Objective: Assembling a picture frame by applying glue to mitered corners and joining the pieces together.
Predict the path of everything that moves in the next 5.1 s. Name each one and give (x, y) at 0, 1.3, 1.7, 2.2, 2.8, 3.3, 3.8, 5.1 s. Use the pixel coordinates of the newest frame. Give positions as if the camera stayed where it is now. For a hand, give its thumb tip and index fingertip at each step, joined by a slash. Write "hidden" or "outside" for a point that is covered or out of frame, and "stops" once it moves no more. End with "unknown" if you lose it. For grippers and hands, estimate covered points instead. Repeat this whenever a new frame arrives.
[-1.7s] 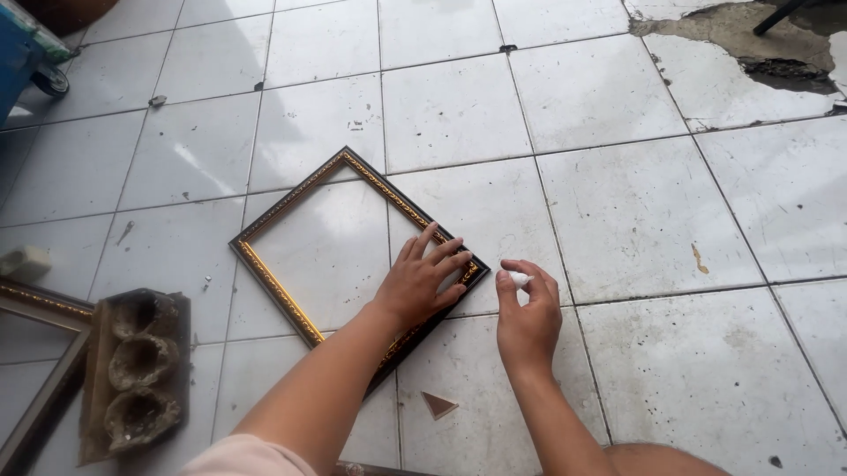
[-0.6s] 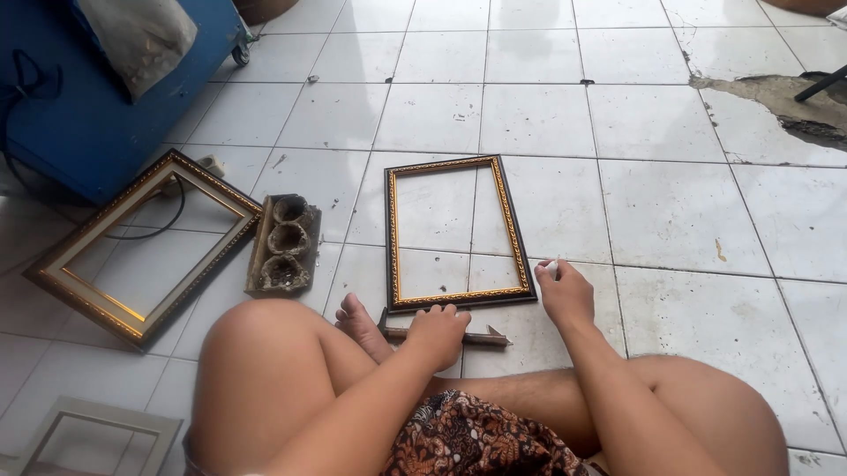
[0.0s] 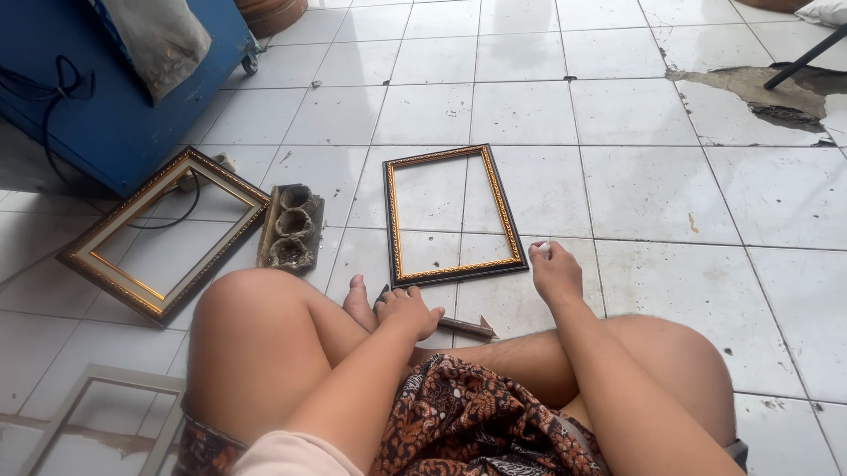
black and gold picture frame: (451, 214) (417, 190) (418, 189) (397, 190) stops
small white glue bottle: (543, 249) (514, 240) stops
small rusty hammer: (437, 320) (400, 313) stops
left hand: (438, 305)/(409, 293) (425, 259)/(421, 237) (425, 272)/(426, 247) (426, 277)/(427, 255) (435, 274)/(439, 259) (435, 275)/(444, 243) (434, 273)/(453, 254) (436, 274)/(453, 257)
right hand: (533, 251)/(535, 249) (509, 256)/(523, 232) (480, 267)/(490, 250) (454, 273)/(460, 256) (464, 261)/(462, 254) (462, 264)/(461, 254) stops

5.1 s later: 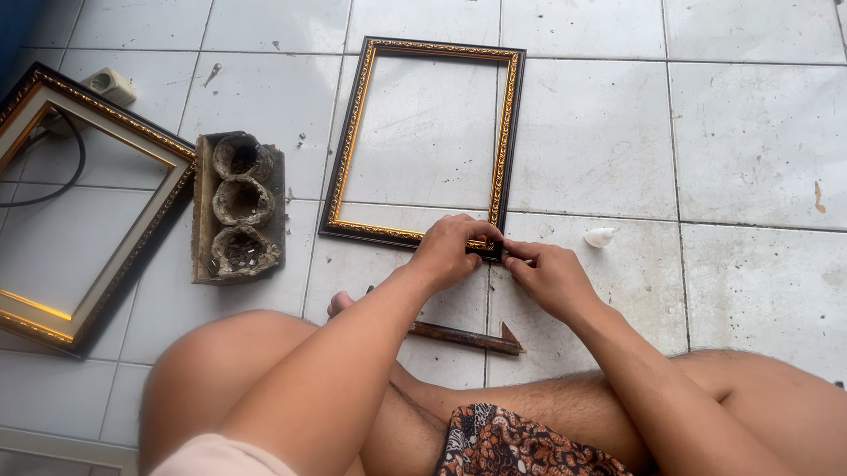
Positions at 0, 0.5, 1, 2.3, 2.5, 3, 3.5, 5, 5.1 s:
small white glue bottle: (598, 238) (598, 238) (598, 238) (598, 238) (598, 238) (559, 242) (529, 275) (524, 274) (523, 274)
right hand: (513, 265)/(508, 246) (514, 266)/(507, 254) (516, 269)/(506, 257) (656, 245)/(653, 240) (629, 260)/(650, 228) (557, 255)/(559, 247) (531, 291)/(543, 286) (521, 289)/(537, 286) (522, 289)/(538, 286)

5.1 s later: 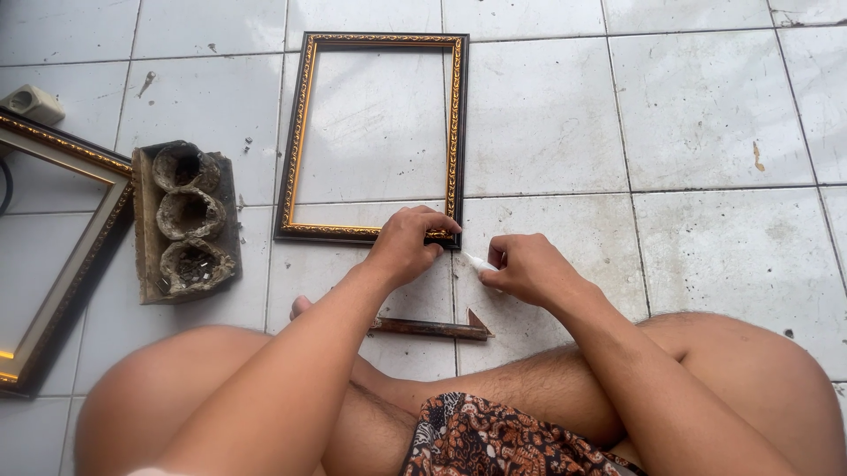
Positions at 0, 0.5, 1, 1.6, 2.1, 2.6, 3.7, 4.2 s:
small white glue bottle: (482, 266) (482, 266) (482, 266) (519, 221) stops
right hand: (484, 280)/(500, 275) (485, 278)/(499, 277) (484, 278)/(499, 277) (518, 236)/(518, 216) (519, 277)/(512, 263) (485, 274)/(485, 221) (488, 262)/(485, 221) (483, 257)/(480, 218)

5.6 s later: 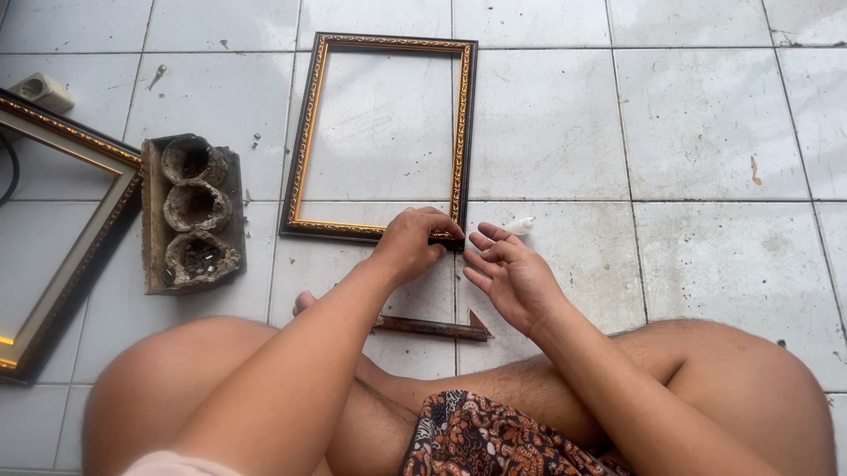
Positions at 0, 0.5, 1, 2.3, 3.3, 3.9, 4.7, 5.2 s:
black and gold picture frame: (381, 139) (380, 140) (381, 144) (377, 166) (397, 132) (610, 78) (626, 95) (643, 136)
left hand: (442, 253)/(461, 240) (408, 246)/(430, 205) (390, 244)/(406, 220) (384, 239)/(355, 244) (383, 249)/(344, 225) (417, 234)/(378, 162) (416, 234)/(383, 160) (454, 258)/(458, 194)
right hand: (487, 257)/(484, 223) (488, 249)/(484, 238) (482, 246)/(476, 241) (473, 249)/(457, 243) (472, 219)/(461, 197) (477, 258)/(490, 239) (474, 264)/(489, 247) (461, 271)/(481, 260)

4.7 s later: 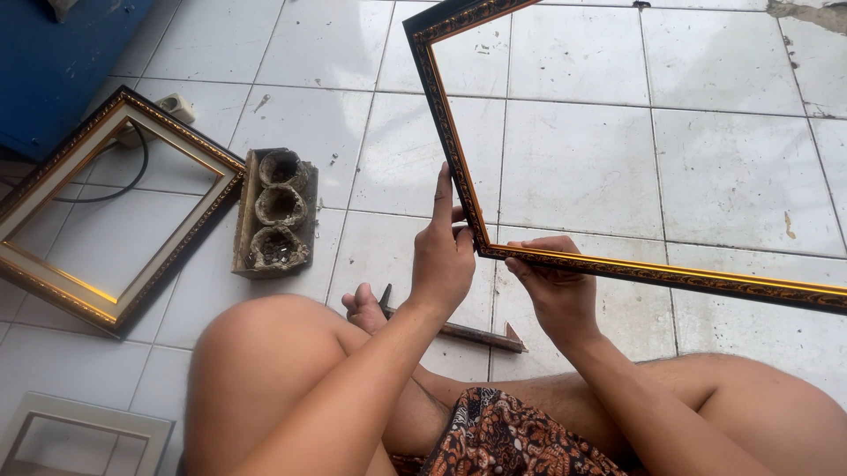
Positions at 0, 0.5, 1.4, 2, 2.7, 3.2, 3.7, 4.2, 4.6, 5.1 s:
black and gold picture frame: (648, 126) (665, 162) (681, 245) (650, 268) (650, 282) (649, 282) (652, 279) (645, 272) (663, 234) (607, 137)
small white glue bottle: (556, 249) (556, 249) (556, 249) (529, 273) (531, 267) (528, 264) (529, 265) (564, 231) (569, 249) (564, 249)
left hand: (462, 230)/(443, 166) (491, 262)/(501, 202) (477, 264)/(498, 224) (477, 263)/(502, 234) (481, 267)/(506, 237) (484, 267)/(508, 237) (484, 268)/(507, 237) (480, 266)/(499, 236) (476, 267)/(490, 229) (468, 263)/(470, 212)
right hand: (510, 262)/(524, 247) (497, 267)/(515, 259) (578, 259)/(595, 228) (528, 288)/(526, 284) (520, 281)/(514, 269) (512, 277)/(516, 274) (514, 275)/(522, 284) (557, 233)/(554, 238) (581, 263)/(576, 229) (508, 267)/(499, 243)

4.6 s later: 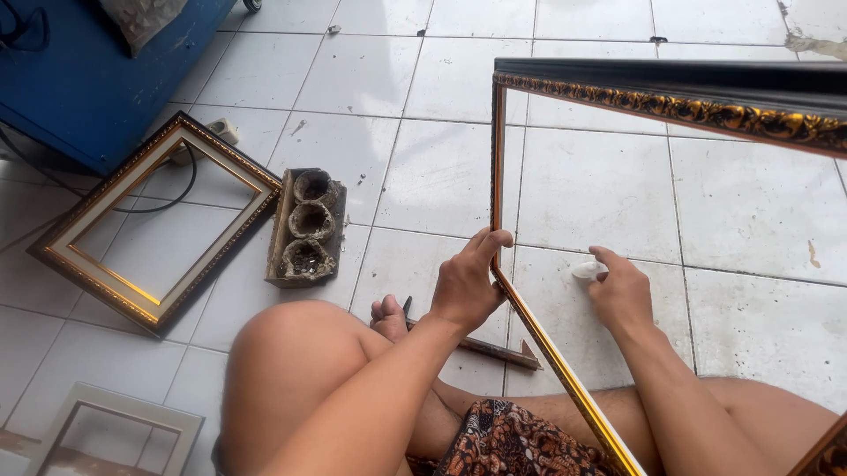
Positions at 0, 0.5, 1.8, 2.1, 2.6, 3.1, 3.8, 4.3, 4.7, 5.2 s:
black and gold picture frame: (682, 258) (625, 163) (614, 132) (616, 132) (612, 138) (617, 134) stops
left hand: (495, 284)/(509, 247) (486, 281)/(490, 230) (504, 219)/(499, 234) stops
right hand: (599, 286)/(595, 252) (526, 285)/(518, 261) (615, 235)/(582, 233) stops

